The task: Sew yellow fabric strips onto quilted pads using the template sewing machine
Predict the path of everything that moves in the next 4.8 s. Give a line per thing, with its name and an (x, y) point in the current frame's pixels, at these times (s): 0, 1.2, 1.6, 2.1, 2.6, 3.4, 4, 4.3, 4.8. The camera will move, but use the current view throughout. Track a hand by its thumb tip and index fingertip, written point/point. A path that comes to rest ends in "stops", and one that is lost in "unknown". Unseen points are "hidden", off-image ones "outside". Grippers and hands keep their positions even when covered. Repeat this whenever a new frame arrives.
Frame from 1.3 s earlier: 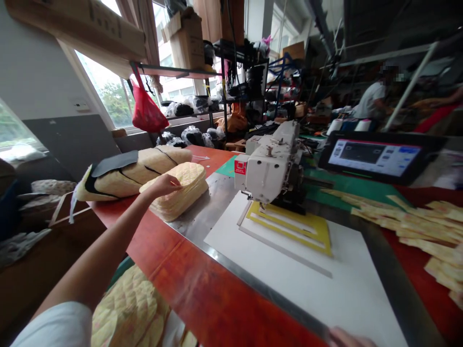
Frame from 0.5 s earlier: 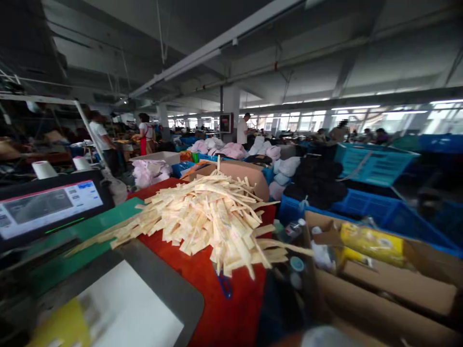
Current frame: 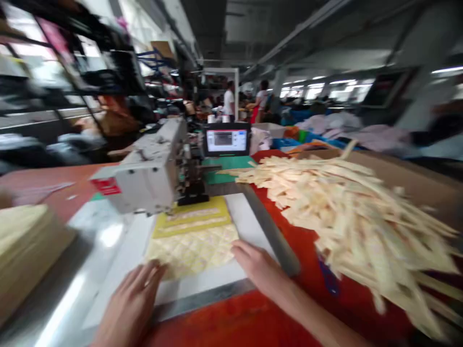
yellow quilted pad: (192, 245) (194, 231) (192, 231) stops
yellow fabric strip: hidden hidden hidden hidden hidden (272, 162) (209, 311) (213, 312) (219, 312)
right hand: (241, 265)/(230, 266) (230, 240)/(225, 238) (228, 237)/(225, 235) (232, 235)/(226, 238) (230, 237)/(226, 237) (274, 166)/(271, 165) (202, 262)/(211, 256) (208, 254)/(211, 253) (211, 257)/(212, 260)

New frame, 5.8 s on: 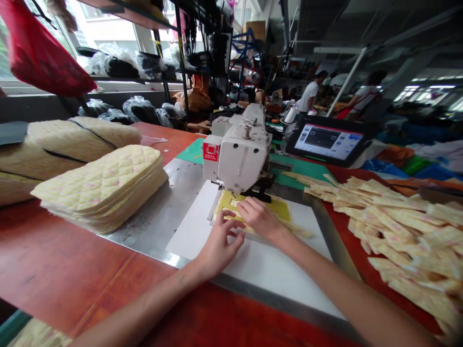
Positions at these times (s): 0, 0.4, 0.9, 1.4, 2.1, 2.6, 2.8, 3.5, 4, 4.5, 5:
yellow fabric strip: (273, 219) (265, 208) (264, 209) (264, 208) (269, 211) (266, 206) (266, 209) (264, 212) (236, 203) (219, 200) (218, 198)
left hand: (244, 233)/(247, 231) (221, 218)/(226, 216) (230, 214)/(233, 212) (227, 213)/(234, 207) (231, 212)/(235, 209) (226, 207)/(228, 206) (223, 209)/(226, 208) (229, 212)/(230, 215) (241, 227)/(250, 226) (235, 211)/(237, 206) (233, 207)/(231, 208)
right hand: (244, 210)/(241, 215) (241, 209)/(231, 210) (241, 207)/(229, 203) (243, 209)/(232, 205) (251, 211)/(240, 207) (249, 206)/(239, 203) (248, 208)/(238, 206) (264, 211)/(260, 209) (266, 214)/(257, 213) (237, 209)/(237, 207) (235, 208)/(234, 206)

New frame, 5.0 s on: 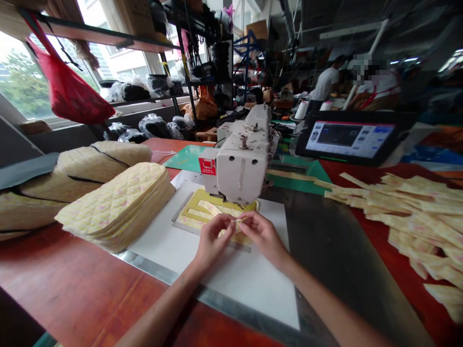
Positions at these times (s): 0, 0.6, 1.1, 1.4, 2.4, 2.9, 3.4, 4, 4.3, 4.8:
left hand: (237, 224)/(235, 224) (238, 226)/(236, 227) (239, 226)/(236, 225) (251, 236)/(253, 237) (242, 225)/(240, 224) (235, 219)/(243, 222) (233, 219)/(243, 218) (230, 219)/(242, 218) (230, 222)/(241, 218) (230, 217)/(240, 214)
right hand: (239, 224)/(239, 221) (243, 224)/(242, 226) (244, 222)/(242, 225) (262, 212)/(257, 213) (265, 209)/(263, 209) (253, 222)/(243, 216) (254, 223)/(241, 213) (252, 224)/(242, 221) (256, 225)/(244, 221) (253, 221)/(243, 221)

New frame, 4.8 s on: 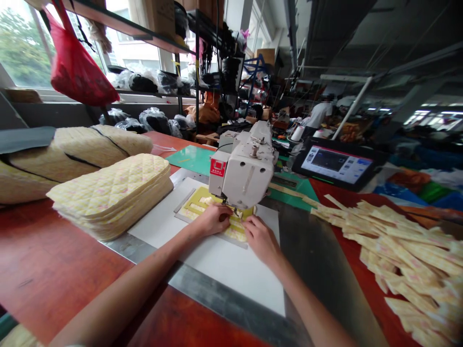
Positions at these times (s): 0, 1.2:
left hand: (226, 220)/(235, 218) (223, 246)/(231, 242)
right hand: (248, 226)/(238, 225) (262, 231)/(255, 225)

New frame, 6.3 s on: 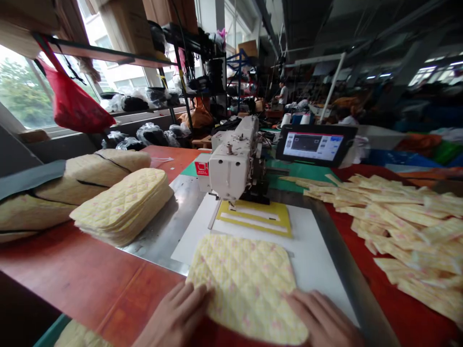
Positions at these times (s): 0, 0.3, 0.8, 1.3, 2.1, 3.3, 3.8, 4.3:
yellow quilted pad: (242, 284) (257, 236) (254, 224) (253, 222) (257, 224) (250, 220) stops
yellow fabric strip: hidden hidden hidden hidden hidden (323, 263) (272, 299) (265, 308)
left hand: (204, 291)/(217, 277) (222, 237)/(229, 238) (222, 231)/(229, 228) (222, 231)/(226, 231) (221, 236)/(223, 234) (249, 242)/(249, 247) (269, 255)/(265, 256) (266, 254)/(262, 255)
right hand: (315, 312)/(285, 294) (302, 260)/(284, 248) (293, 249)/(279, 241) (292, 246)/(282, 240) (292, 248)/(283, 244) (335, 192)/(336, 194) (259, 268)/(270, 259) (268, 255)/(269, 256)

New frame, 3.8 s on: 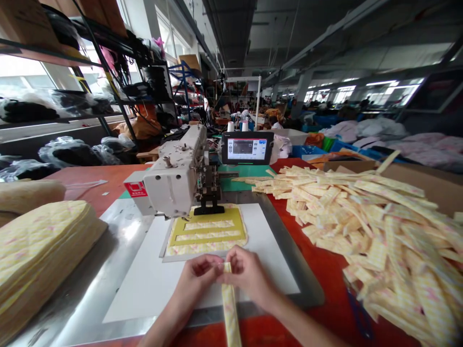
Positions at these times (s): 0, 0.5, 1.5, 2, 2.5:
yellow fabric strip: (231, 310) (223, 325) (227, 326) (233, 273) (219, 225)
left hand: (223, 264)/(223, 265) (220, 264)/(218, 266) (219, 265)/(211, 270) (206, 263)/(203, 264) (176, 267)/(177, 267)
right hand: (215, 282)/(227, 267) (221, 265)/(224, 265) (221, 260)/(222, 268) (209, 238)/(207, 239) (193, 230)/(189, 234)

